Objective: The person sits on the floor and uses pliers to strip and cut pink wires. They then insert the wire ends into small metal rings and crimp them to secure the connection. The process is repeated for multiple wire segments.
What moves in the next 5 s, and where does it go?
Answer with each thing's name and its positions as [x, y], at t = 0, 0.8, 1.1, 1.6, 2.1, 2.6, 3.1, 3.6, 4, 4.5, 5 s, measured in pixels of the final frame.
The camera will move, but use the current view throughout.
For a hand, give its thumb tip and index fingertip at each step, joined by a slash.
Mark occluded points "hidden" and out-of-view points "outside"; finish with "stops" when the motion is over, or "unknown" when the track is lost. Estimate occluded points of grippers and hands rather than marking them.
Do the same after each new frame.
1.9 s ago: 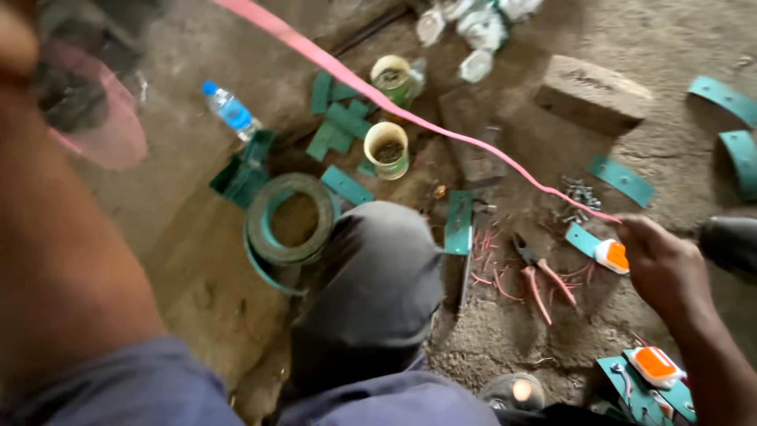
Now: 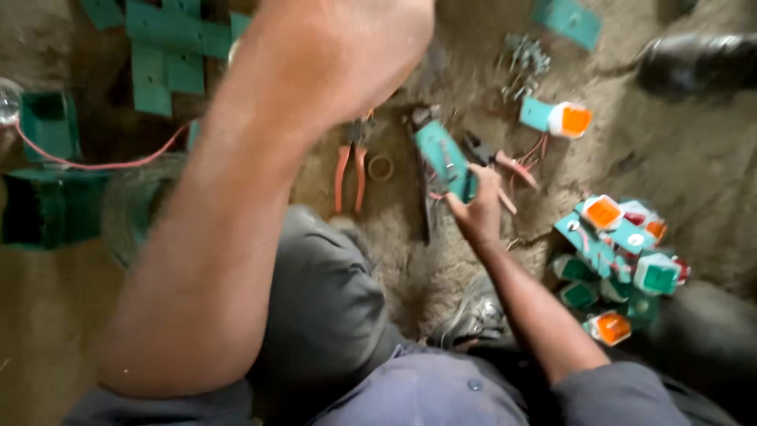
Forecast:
long pink wire: [118, 164] [73, 197] [93, 182] [78, 163] [107, 166] [85, 187] [103, 178] [202, 177] [244, 145] [269, 124] [313, 128]
red-handled combination pliers: [352, 160] [352, 160] [352, 160] [352, 160] [352, 179] [343, 185] [392, 183] hidden hidden hidden outside
green strip with attached lamp: [445, 160] [466, 179] stops
left hand: [414, 24]/[402, 17] [396, 26]/[396, 55] [424, 30]/[428, 37] [387, 33]/[391, 43] [426, 62]/[429, 66] [435, 66]/[427, 80] [413, 64]/[411, 70] [508, 88]/[507, 92] [530, 92]/[521, 81] [517, 88]/[508, 95] [538, 59]/[537, 60]
right hand: [449, 195]/[469, 168] [377, 190]/[377, 177] [348, 189]/[348, 168] [394, 178]/[389, 168] [335, 197]/[358, 159] [343, 184]/[360, 174] [368, 189]/[365, 173] [567, 164]/[523, 146] [566, 231]/[516, 171] [528, 226]/[510, 195] [515, 213]/[544, 170]

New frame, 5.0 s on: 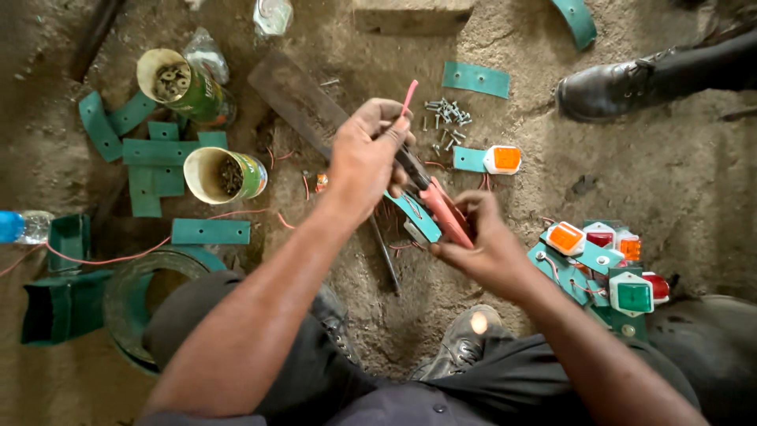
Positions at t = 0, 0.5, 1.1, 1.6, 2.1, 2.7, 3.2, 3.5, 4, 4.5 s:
long pink wire: [219, 215] [232, 219] [246, 213] [253, 211] [264, 205] [265, 205] [262, 206] [261, 204] [259, 209] [264, 206]
red-handled combination pliers: [433, 199] [465, 197] [469, 188] [476, 189] [459, 190] [451, 185] [451, 187] [447, 185] [450, 184] [433, 176]
left hand: [405, 118]/[409, 117] [408, 140]/[406, 135] [416, 151]/[410, 147] [423, 159]/[421, 151] [425, 170]/[426, 161] [420, 161]/[417, 156] [417, 165]/[421, 155] [419, 166]/[418, 159] [424, 162]/[425, 153] [436, 168]/[411, 169]
right hand: [436, 247]/[459, 201] [477, 259]/[451, 242] [486, 227]/[481, 208] [478, 237]/[463, 200] [464, 242]/[450, 204] [440, 225]/[451, 210] [439, 227]/[442, 206] [438, 227]/[444, 206] [451, 226]/[439, 196] [444, 233]/[425, 220]

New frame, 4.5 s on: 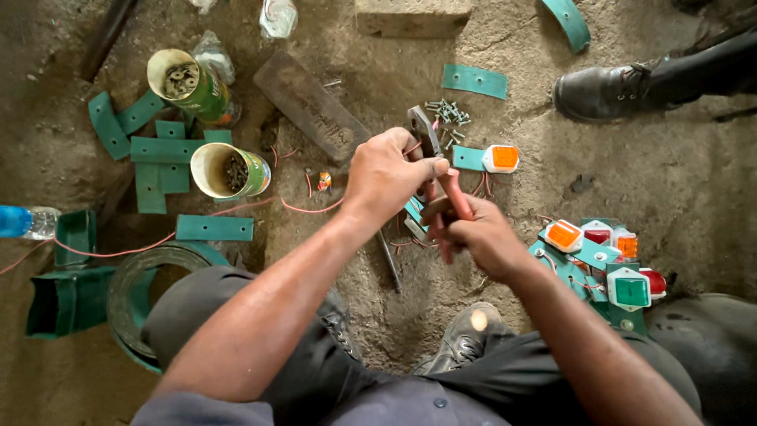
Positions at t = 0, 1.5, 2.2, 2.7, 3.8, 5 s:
long pink wire: [272, 200] [244, 201] [184, 199] [235, 200] [268, 231] [279, 207]
red-handled combination pliers: [438, 175] [417, 252] stops
left hand: [441, 167]/[416, 168] [407, 141]/[398, 147] [414, 187]/[413, 188] [407, 194]/[414, 193] [423, 192]/[421, 186] [442, 178]/[453, 174]
right hand: [448, 233]/[429, 220] [424, 217]/[418, 199] [448, 193]/[444, 181] [450, 209]/[447, 181] [444, 190]/[449, 185] [470, 178]/[458, 202]

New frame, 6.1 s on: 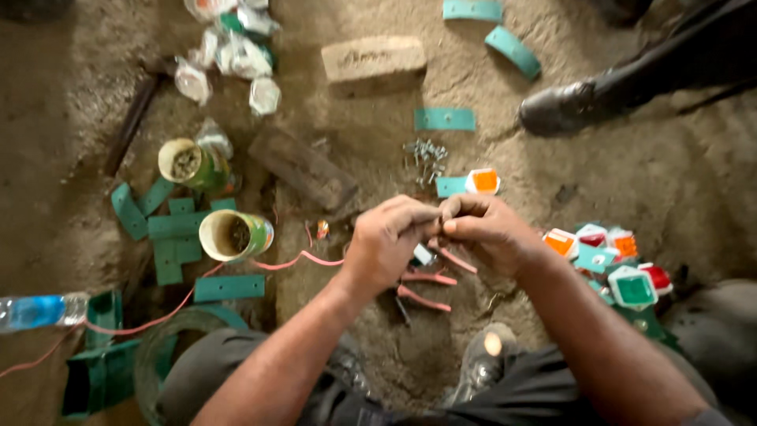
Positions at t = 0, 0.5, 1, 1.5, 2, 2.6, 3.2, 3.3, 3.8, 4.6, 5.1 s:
long pink wire: [284, 264] [282, 268] [288, 266] [293, 256] [300, 260] [290, 263] [286, 262] [285, 267] [278, 279] [268, 273] [279, 268]
red-handled combination pliers: [414, 288] [414, 288] [414, 288] [414, 288] [414, 288] [414, 288] [414, 288] [414, 288] [406, 292] [409, 239] [399, 226]
left hand: [432, 224]/[437, 209] [434, 217]/[438, 212] [428, 216]/[429, 213] [434, 232]/[438, 225] [428, 234]/[430, 228] [426, 241]/[427, 236] [376, 220]/[377, 217] [379, 217]/[379, 215] [373, 216]/[377, 213] [370, 202]/[375, 198] [377, 206]/[381, 202]
right hand: [451, 226]/[446, 220] [451, 219]/[447, 218] [452, 224]/[449, 203] [455, 231]/[448, 226] [451, 231]/[450, 217] [458, 222]/[453, 225] [471, 188]/[457, 201] [429, 249]/[427, 255] [439, 310]/[435, 299] [455, 286]/[427, 259] [439, 276]/[414, 245]

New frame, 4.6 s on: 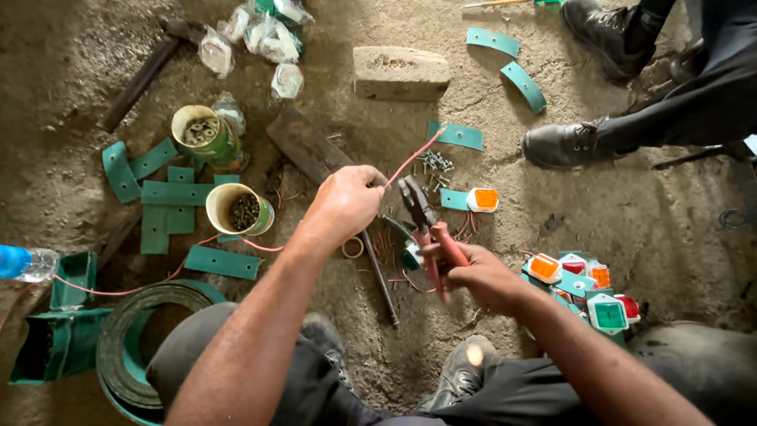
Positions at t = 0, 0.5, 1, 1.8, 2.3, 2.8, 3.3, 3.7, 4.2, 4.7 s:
long pink wire: [266, 248] [278, 245] [283, 234] [292, 214] [284, 240] [289, 233] [294, 239] [294, 236] [299, 224] [288, 223]
red-handled combination pliers: [428, 231] [422, 212] [445, 201] [442, 227] [460, 197] [446, 204] [458, 197] [446, 202] [453, 205] [461, 208]
short pink wire piece: hidden hidden [441, 156] [390, 195] [391, 170] [361, 173] [400, 191] [400, 196] [363, 171] [390, 191]
left hand: [380, 191]/[384, 188] [386, 196]/[387, 193] [406, 191]/[399, 172] [385, 180]/[400, 163] [393, 171]/[394, 174] [392, 193]/[398, 187] [395, 191]/[396, 184] [401, 190]/[394, 189] [394, 198]/[393, 199] [399, 184]/[400, 199]
right hand: [448, 282]/[422, 255] [434, 272]/[411, 240] [418, 253]/[414, 244] [410, 282]/[395, 274] [434, 271]/[416, 246] [435, 260]/[432, 230] [433, 246]/[429, 218] [432, 265]/[421, 239] [445, 256]/[436, 235] [447, 264]/[417, 247]

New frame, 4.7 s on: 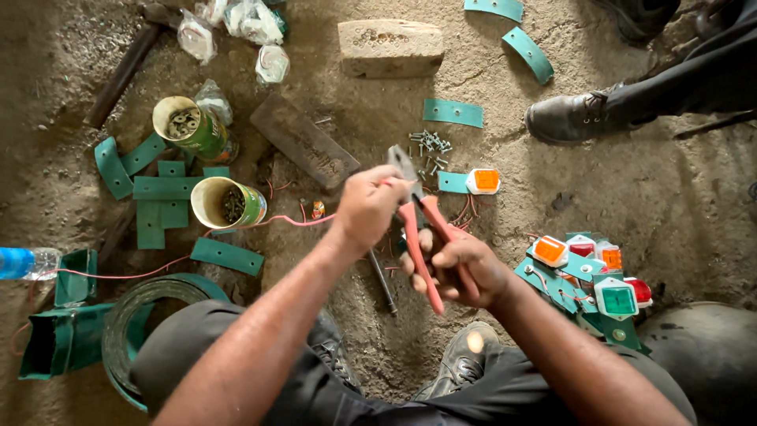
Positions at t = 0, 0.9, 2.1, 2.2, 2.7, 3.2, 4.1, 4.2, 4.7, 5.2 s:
long pink wire: [284, 219] [275, 234] [280, 223] [280, 222] [283, 217] [282, 218] [294, 217] [293, 210] [245, 210] [218, 260]
red-handled combination pliers: [420, 215] [432, 205] [423, 205] [423, 203] [425, 199] [426, 198] [415, 200] [413, 198] [407, 231] [412, 267]
short pink wire piece: [388, 183] [377, 168] hidden hidden hidden hidden hidden hidden hidden hidden
left hand: [397, 177]/[398, 192] [378, 172]/[378, 169] [393, 173]/[393, 167] [394, 176]/[393, 171] [394, 175]/[391, 169] [399, 176]/[398, 180] [418, 180]/[398, 184] [417, 175]/[401, 183] [381, 133]/[372, 135] [379, 159]/[384, 169]
right hand: [446, 260]/[415, 242] [437, 256]/[416, 233] [424, 243]/[428, 223] [427, 244]/[430, 223] [426, 239]/[437, 225] [430, 239]/[434, 210] [424, 250]/[403, 228] [415, 251]/[396, 221] [424, 272]/[414, 262] [415, 233]/[422, 210]

